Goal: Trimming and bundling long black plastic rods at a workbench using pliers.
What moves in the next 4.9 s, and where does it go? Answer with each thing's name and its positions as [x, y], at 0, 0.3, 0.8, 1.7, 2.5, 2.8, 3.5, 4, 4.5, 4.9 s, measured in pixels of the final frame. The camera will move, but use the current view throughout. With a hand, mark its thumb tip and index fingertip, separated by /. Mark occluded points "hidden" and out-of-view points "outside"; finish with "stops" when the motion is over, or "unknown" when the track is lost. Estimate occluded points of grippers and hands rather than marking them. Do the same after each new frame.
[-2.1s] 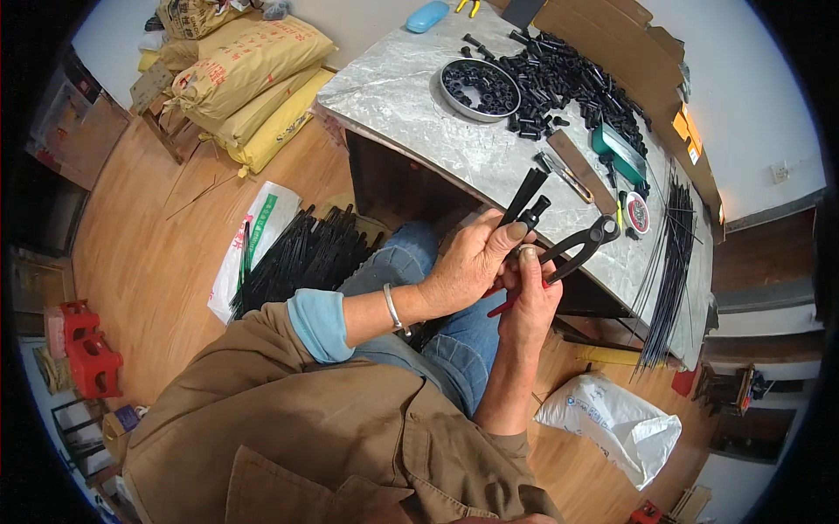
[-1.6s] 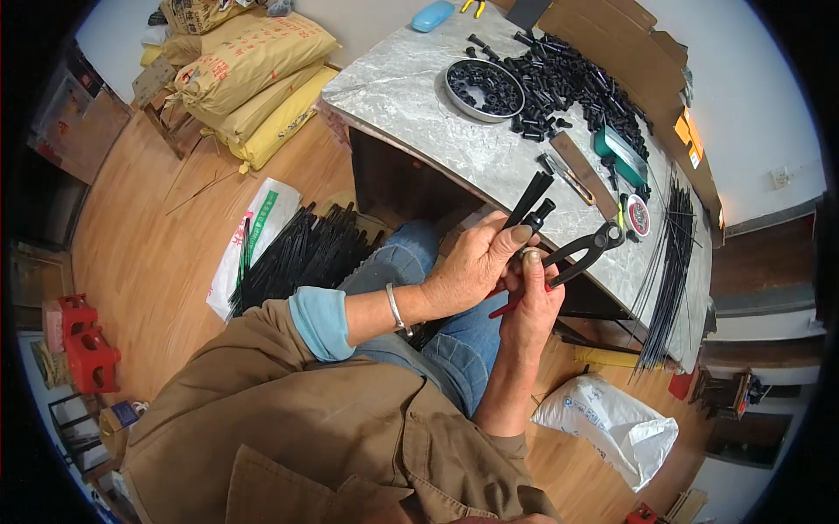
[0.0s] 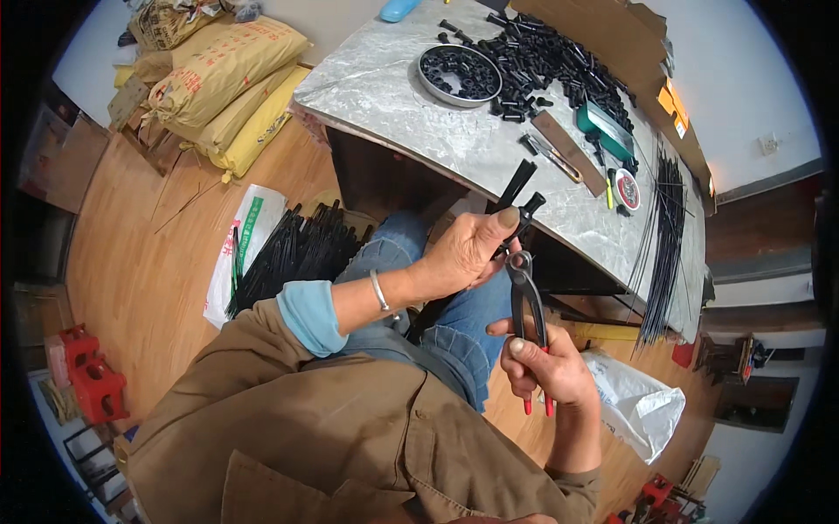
red-handled pincer pliers: [528, 327] [525, 332] [529, 324] [540, 292] [566, 215] stops
bundle of long black rods: [469, 255] [474, 256] [471, 255] [476, 249] [427, 184] [515, 293] [479, 299] [478, 296] [483, 302] [481, 294]
left hand: [509, 206]/[512, 260] [515, 213]/[514, 264] [511, 208]/[510, 256] [516, 198]/[512, 232] [338, 23]/[357, 52] [415, 181]/[443, 214] [540, 261]/[543, 246] [535, 242]/[512, 243] [536, 264]/[504, 268] [528, 249]/[510, 252]
right hand: [513, 338]/[494, 326] [520, 340]/[493, 327] [517, 330]/[505, 329] [519, 290]/[532, 287] [465, 308]/[459, 296] [595, 331]/[576, 318] [484, 263]/[499, 254] [515, 260]/[516, 258] [525, 283]/[510, 280] [505, 260]/[504, 266]

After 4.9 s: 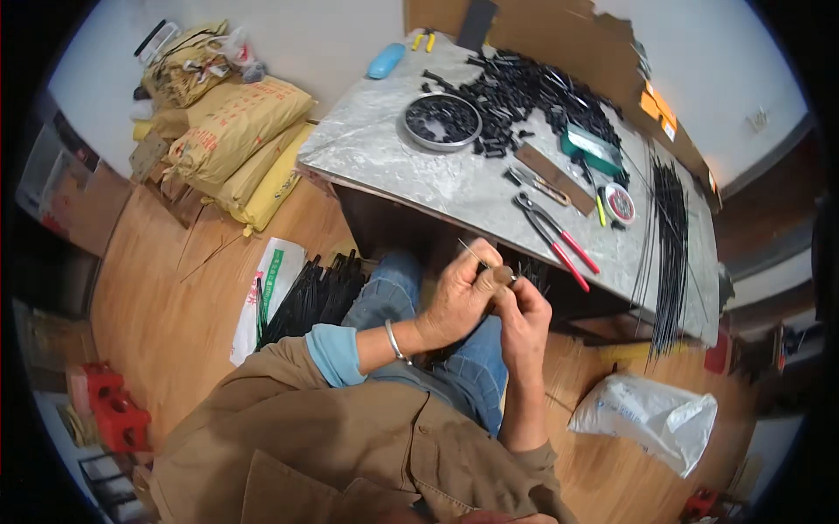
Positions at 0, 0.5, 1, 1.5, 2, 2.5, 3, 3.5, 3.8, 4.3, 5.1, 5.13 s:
bundle of long black rods: [472, 321] [463, 311] [467, 298] [470, 283] [461, 287] [459, 295] [461, 287] [466, 293] [471, 294] [471, 300] [478, 305] [478, 305]
small black plastic cap: hidden hidden hidden hidden hidden hidden [496, 196] [500, 227] [502, 228] [508, 236] [513, 243] [514, 243]
left hand: [508, 274]/[494, 280] [510, 271]/[494, 274] [475, 159]/[469, 162] [455, 143]/[452, 140] [454, 136]/[448, 136] [446, 143]/[447, 142] [492, 187]/[501, 189] [493, 218]/[504, 222] [496, 217]/[502, 221] [505, 225]/[508, 222] [512, 253]/[517, 238] [511, 254]/[516, 238]
right hand: [494, 288]/[494, 294] [481, 289]/[483, 280] [488, 272]/[490, 274] [492, 257]/[490, 257] [485, 259]/[484, 260] [487, 263]/[485, 264] [486, 252]/[481, 258] [486, 261]/[480, 261] [492, 261]/[483, 259] [490, 264]/[483, 263] [504, 263]/[494, 268] [504, 263]/[495, 269]

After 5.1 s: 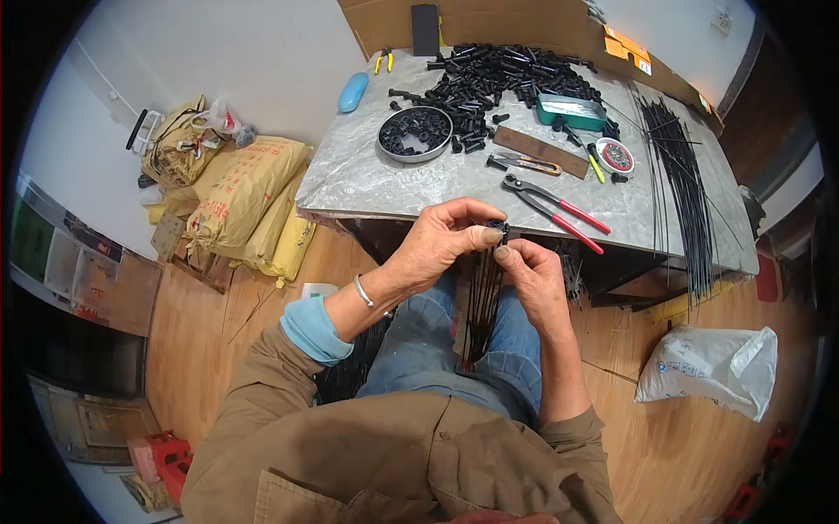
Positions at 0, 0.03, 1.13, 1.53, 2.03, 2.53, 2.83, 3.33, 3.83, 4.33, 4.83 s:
red-handled pincer pliers: [554, 211] [554, 211] [554, 211] [554, 211] [554, 211] [554, 211] [554, 211] [554, 211] [554, 211] [546, 204] [566, 182]
bundle of long black rods: [482, 296] [483, 296] [488, 303] [479, 303] [476, 307] [474, 306] [473, 309] [471, 311] [458, 303] [458, 307] [439, 312]
small black plastic cap: [498, 227] [499, 227] [502, 225] [489, 231] [484, 243] [481, 241] [483, 244] [482, 249] [467, 232] [473, 235] [456, 236]
left hand: [497, 237]/[502, 221] [497, 237]/[501, 220] [504, 233]/[502, 223] [498, 245]/[491, 230] [491, 256]/[492, 246] [490, 253]/[489, 244] [492, 256]/[486, 252] [496, 268]/[491, 270] [475, 237]/[489, 257] [459, 221]/[483, 258] [430, 199]/[453, 261]
right hand: [498, 249]/[493, 257] [499, 249]/[494, 257] [496, 245]/[509, 269] [483, 260]/[495, 276] [494, 262]/[495, 266] [492, 266]/[492, 268] [491, 269]/[493, 274] [490, 273]/[487, 277] [521, 257]/[518, 265] [537, 215]/[543, 215] [553, 197]/[567, 199]

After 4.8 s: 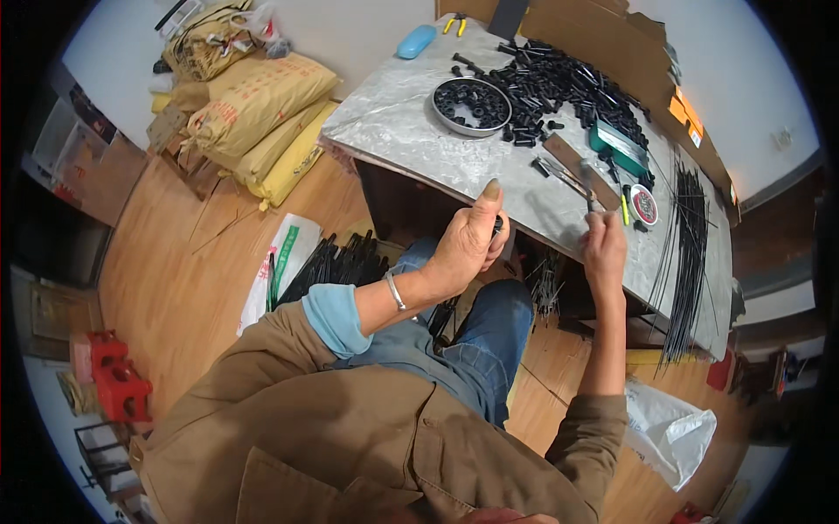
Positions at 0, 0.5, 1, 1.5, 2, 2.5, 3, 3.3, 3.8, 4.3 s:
red-handled pincer pliers: [593, 210] [570, 271] [573, 273] [561, 288] [570, 254] [544, 257] [566, 261] [580, 281] [579, 281] [531, 316]
left hand: [488, 180]/[483, 248] [505, 192]/[501, 252] [509, 203]/[507, 253] [522, 215]/[502, 277] [523, 211]/[513, 253] [520, 211]/[520, 257] [508, 207]/[511, 242] [517, 213]/[519, 248] [520, 213]/[517, 247] [523, 221]/[511, 255]
right hand: [583, 220]/[593, 227] [575, 283]/[590, 276] [582, 286]/[595, 275] [558, 290]/[571, 288] [536, 270]/[565, 270] [522, 261]/[548, 273] [553, 278]/[571, 280] [585, 306]/[593, 281] [583, 305]/[586, 281] [523, 334]/[526, 318]

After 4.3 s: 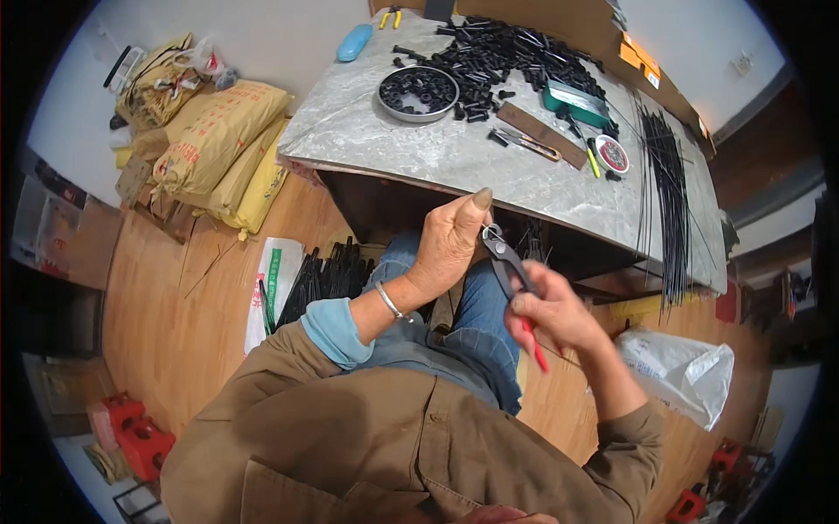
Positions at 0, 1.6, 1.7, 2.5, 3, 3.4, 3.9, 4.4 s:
red-handled pincer pliers: [516, 288] [516, 305] [518, 308] [511, 290] [530, 285] [513, 308] [510, 317] [619, 164]
bundle of long black rods: [448, 286] [443, 292] [445, 293] [432, 294] [431, 292] [435, 292] [438, 295] [436, 266]
left hand: [485, 195]/[482, 232] [481, 217]/[483, 243] [482, 219]/[484, 246] [450, 200]/[476, 243] [465, 209]/[478, 249] [473, 215]/[482, 263] [482, 222]/[488, 269] [432, 179]/[463, 225]
right hand: [511, 308]/[511, 291] [527, 325]/[526, 322] [525, 338]/[525, 331] [523, 304]/[523, 312] [524, 304]/[522, 293] [511, 319]/[499, 327] [502, 319]/[511, 350] [620, 173]/[623, 169]

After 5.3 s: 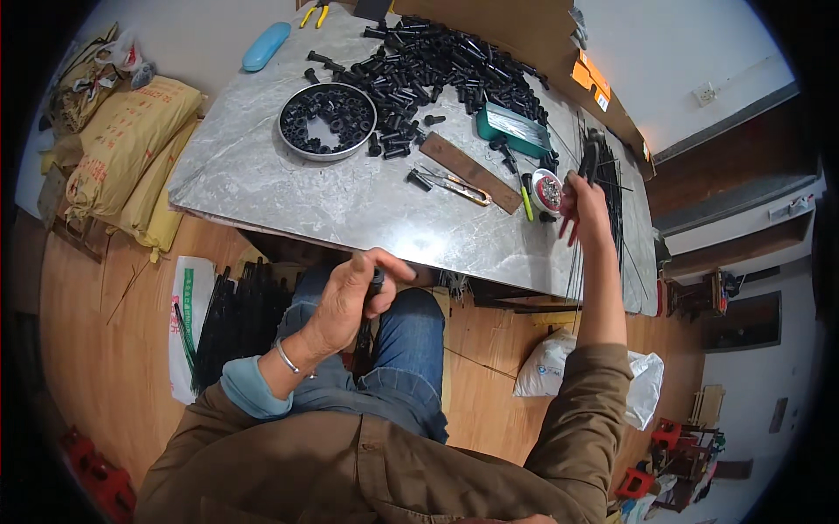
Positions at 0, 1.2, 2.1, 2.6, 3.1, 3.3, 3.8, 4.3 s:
red-handled pincer pliers: [582, 186] [444, 305] [396, 336] [451, 383] [439, 404] [438, 406] [443, 375] [453, 378]
bundle of long black rods: [364, 330] [355, 373] [347, 369] [345, 373] [369, 374] [372, 374] [364, 362] [366, 369]
left hand: [363, 251]/[408, 281] [378, 310]/[410, 281] [378, 299]/[400, 288] [363, 268]/[399, 317] [402, 302]/[411, 337] [404, 305]/[412, 338] [395, 285]/[402, 315] [404, 297]/[407, 319]
right hand: [568, 179]/[567, 192] [412, 298]/[402, 296] [383, 329]/[388, 312] [433, 399]/[420, 380] [430, 411]/[409, 405] [427, 412]/[411, 415] [431, 381]/[427, 376] [438, 389]/[436, 386]

